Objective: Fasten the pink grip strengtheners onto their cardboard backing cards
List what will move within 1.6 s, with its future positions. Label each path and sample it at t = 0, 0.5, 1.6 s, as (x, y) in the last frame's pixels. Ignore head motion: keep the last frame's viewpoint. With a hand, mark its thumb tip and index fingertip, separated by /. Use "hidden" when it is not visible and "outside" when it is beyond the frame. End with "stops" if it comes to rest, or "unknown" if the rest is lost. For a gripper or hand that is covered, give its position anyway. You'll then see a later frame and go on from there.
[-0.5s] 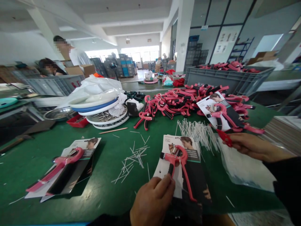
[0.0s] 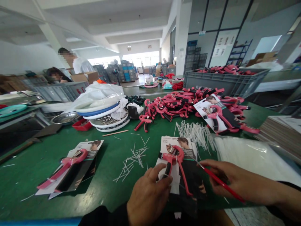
red scissors: (217, 180) (204, 171) (197, 169)
left hand: (166, 185)/(173, 178) (175, 172)/(176, 176) (174, 172)/(176, 174)
right hand: (209, 193)/(198, 177) (192, 177)/(200, 177) (191, 181)/(201, 175)

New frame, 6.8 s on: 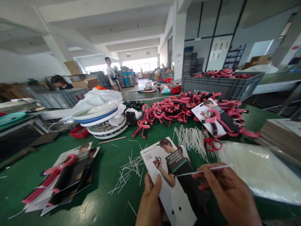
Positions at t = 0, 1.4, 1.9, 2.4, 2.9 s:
printed cardboard backing card: (174, 182) (181, 185) stops
white zip tie: (202, 171) (208, 186) (205, 188) (195, 180) (195, 183)
left hand: (165, 173)/(153, 166) (175, 184)/(168, 170) unknown
right hand: (202, 170)/(201, 171) (199, 181)/(201, 191) (197, 180)/(201, 194) (206, 175)/(203, 182) (210, 179)/(202, 173)

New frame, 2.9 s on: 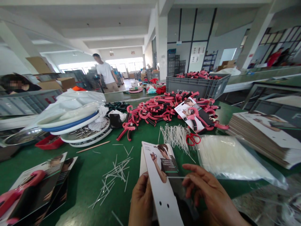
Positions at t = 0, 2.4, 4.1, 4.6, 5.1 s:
printed cardboard backing card: (164, 181) (191, 177) (170, 193) (155, 205) (130, 203)
white zip tie: (176, 178) (172, 169) (155, 182) (134, 196) (119, 206)
left hand: (159, 178)/(158, 176) (165, 163)/(166, 162) (154, 170)/(152, 183) (130, 184)/(131, 189) (109, 191)/(117, 191)

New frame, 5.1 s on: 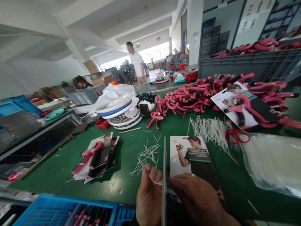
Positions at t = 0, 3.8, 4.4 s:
printed cardboard backing card: (165, 182) hidden (177, 171)
white zip tie: (155, 181) (131, 185) (182, 168)
right hand: (178, 187)/(169, 186) (157, 187)/(149, 173) (191, 162)/(182, 163)

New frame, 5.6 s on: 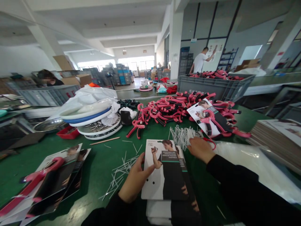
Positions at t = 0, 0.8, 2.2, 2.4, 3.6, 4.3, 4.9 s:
printed cardboard backing card: (165, 169) (162, 171) (166, 173) (165, 174) (172, 174) (171, 177) (174, 177)
white zip tie: hidden (198, 134) (186, 169) (193, 180) (201, 178) (184, 192) (167, 197)
left hand: (156, 165)/(150, 152) (152, 188)/(147, 180) (160, 193)/(152, 181) (161, 195)/(153, 182) (178, 190)/(175, 193) (166, 193)/(165, 193) (176, 196)/(175, 201)
right hand: (188, 146)/(190, 143) (194, 139)/(194, 142) (177, 175)/(178, 181) (180, 186)/(179, 187) (189, 180)/(191, 190) (194, 180)/(198, 198) (201, 211)/(186, 194)

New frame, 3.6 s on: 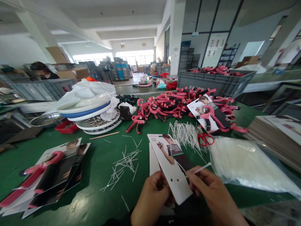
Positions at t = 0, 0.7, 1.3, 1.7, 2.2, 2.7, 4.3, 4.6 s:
printed cardboard backing card: (172, 166) (171, 169) (174, 170) (178, 169) (189, 163) (185, 165) (167, 160) (167, 159)
white zip tie: (200, 169) (183, 183) (168, 187) (175, 184) (185, 180) (196, 176) (149, 169) (149, 169)
left hand: (178, 181)/(175, 184) (166, 183)/(165, 184) (176, 187)/(175, 191) (181, 182)/(180, 187) (202, 181)/(197, 186) (191, 174)/(184, 178) (158, 180)/(156, 166) (159, 181)/(157, 166)
right hand: (188, 172)/(190, 181) (193, 172)/(196, 188) (199, 200)/(186, 184) (199, 192)/(192, 180) (203, 183)/(198, 175) (199, 189)/(194, 179) (148, 111)/(149, 107) (151, 106)/(152, 104)

